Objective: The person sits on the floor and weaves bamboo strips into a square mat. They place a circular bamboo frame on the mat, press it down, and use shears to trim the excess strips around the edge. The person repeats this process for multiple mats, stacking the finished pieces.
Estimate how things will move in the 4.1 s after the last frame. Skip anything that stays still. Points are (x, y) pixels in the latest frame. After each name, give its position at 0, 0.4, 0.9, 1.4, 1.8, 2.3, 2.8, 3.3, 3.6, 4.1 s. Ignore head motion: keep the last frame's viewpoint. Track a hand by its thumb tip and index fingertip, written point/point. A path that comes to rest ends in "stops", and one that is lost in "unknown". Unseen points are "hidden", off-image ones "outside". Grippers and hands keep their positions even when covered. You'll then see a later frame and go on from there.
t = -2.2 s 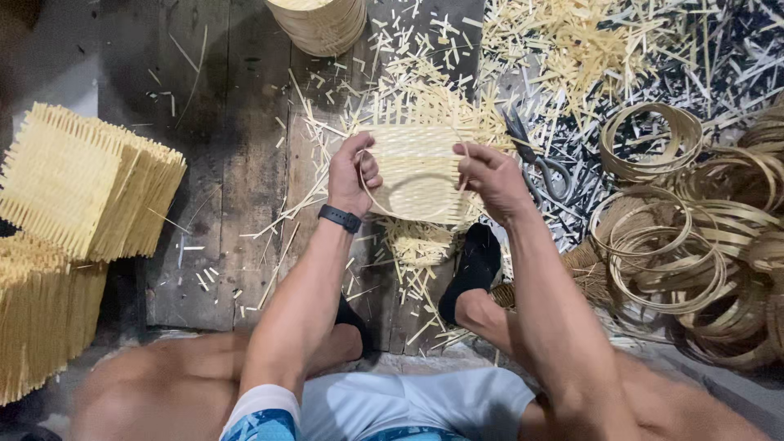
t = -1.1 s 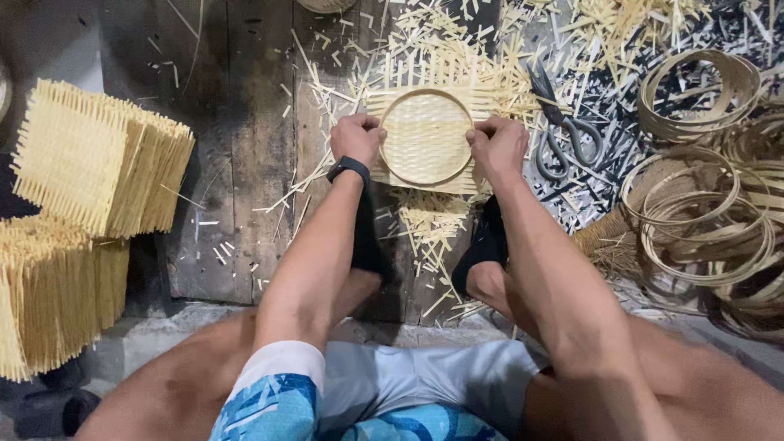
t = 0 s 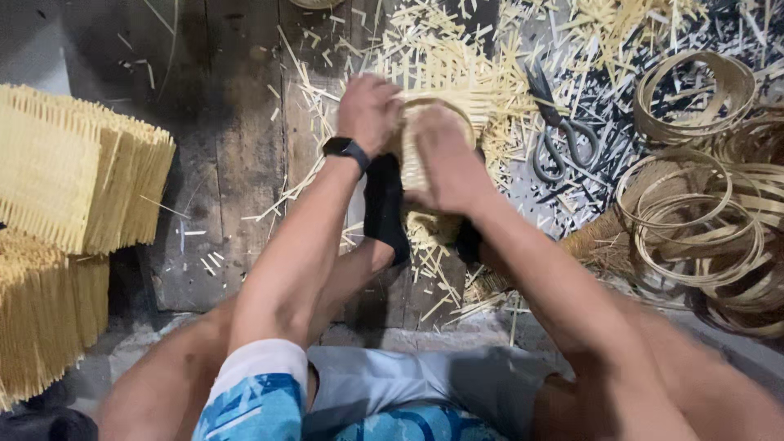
woven bamboo mat: (436, 137) (447, 138) (448, 137) (430, 156) (427, 156) (430, 161) (455, 165) (462, 142) (452, 152) (451, 151)
circular bamboo frame: (431, 142) (435, 140) (436, 137) (430, 155) (427, 156) (429, 161) (449, 165) (460, 141) (451, 151) (449, 149)
large metal shears: (555, 123) (555, 123) (555, 123) (555, 123) (555, 123) (555, 123) (564, 139) (558, 156) (567, 174) (511, 176)
round wooden mold with block handle: hidden hidden hidden hidden hidden hidden (445, 162) (460, 140) (451, 149) (449, 149)
left hand: (396, 109)/(394, 99) (423, 100)/(423, 94) (421, 95)/(421, 91) (426, 106)/(422, 110) (405, 105)/(399, 110) (406, 130)/(400, 127) (440, 196)/(442, 189) (460, 167)/(453, 122) (450, 171)/(465, 134) (428, 176)/(469, 151)
right hand: (416, 179)/(431, 121) (401, 198)/(407, 150) (405, 187)/(404, 143) (446, 103)/(445, 107) (468, 88)/(450, 98) (638, 151)/(643, 149) (551, 188)/(571, 171) (551, 196)/(565, 177) (541, 192)/(547, 201) (492, 200)/(501, 213)

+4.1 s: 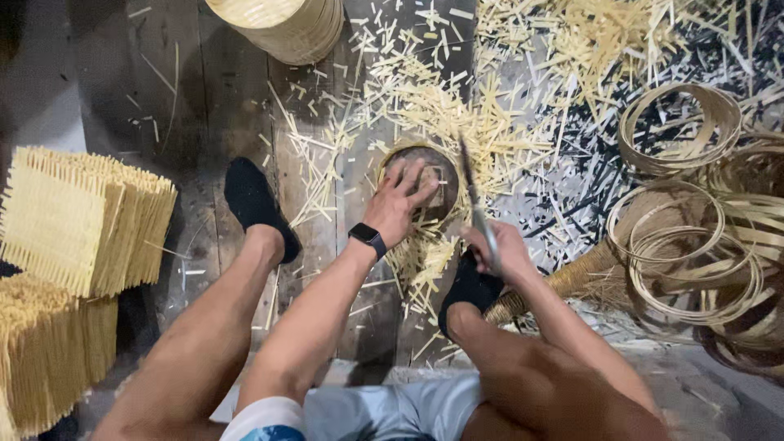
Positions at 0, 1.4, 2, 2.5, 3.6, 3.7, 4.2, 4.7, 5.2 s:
circular bamboo frame: (419, 185) (426, 193) (424, 196) (431, 200) (425, 201) (427, 202) (429, 203) (423, 204) (423, 211)
large metal shears: (477, 211) (497, 189) (498, 187) (492, 189) (493, 187) (481, 186) (487, 188) (489, 184) (542, 171)
round wooden mold with block handle: (419, 185) (427, 194) (426, 195) (432, 200) (426, 201) (427, 204) (430, 203) (424, 205) (424, 214)
left hand: (400, 211)/(437, 187) (426, 227)/(438, 167) (443, 219)/(414, 165) (432, 232)/(439, 176) (427, 237)/(435, 170) (424, 240)/(442, 172) (437, 228)/(415, 174) (416, 232)/(438, 183) (412, 173)/(409, 169)
right hand: (463, 233)/(477, 245) (512, 198)/(530, 195) (504, 201)/(527, 192) (510, 201)/(530, 195) (504, 198)/(525, 193) (505, 197)/(524, 193) (502, 199)/(522, 195) (496, 199)/(520, 197) (481, 214)/(505, 189)

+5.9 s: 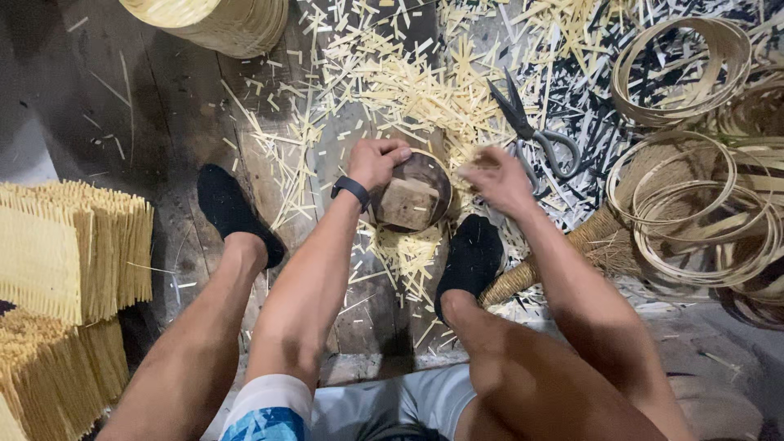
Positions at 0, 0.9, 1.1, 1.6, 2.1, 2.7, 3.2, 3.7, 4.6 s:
woven bamboo mat: hidden hidden hidden hidden (421, 159) (380, 166) (293, 6) outside outside
circular bamboo frame: (410, 190) (415, 187) (416, 186) (413, 175) (424, 162) (375, 167) (293, 6) outside outside
round wooden mold with block handle: (410, 194) (415, 188) (415, 184) (413, 173) (433, 173) (524, 166) (522, 162) (522, 160) (466, 162)
left hand: (407, 152)/(404, 147) (377, 183)/(369, 182) (372, 181)/(368, 181) (387, 198)/(394, 204) (401, 169)/(400, 149) (387, 168)/(365, 154) (294, 104)/(302, 76) (199, 10)/outside (379, 138)/(370, 134)
right hand: (468, 165)/(482, 155) (454, 192)/(456, 193) (454, 189)/(453, 192) (444, 198)/(445, 198) (421, 193)/(449, 162) (514, 168)/(560, 135) (509, 163)/(553, 133) (509, 162)/(556, 130) (493, 153)/(481, 134)

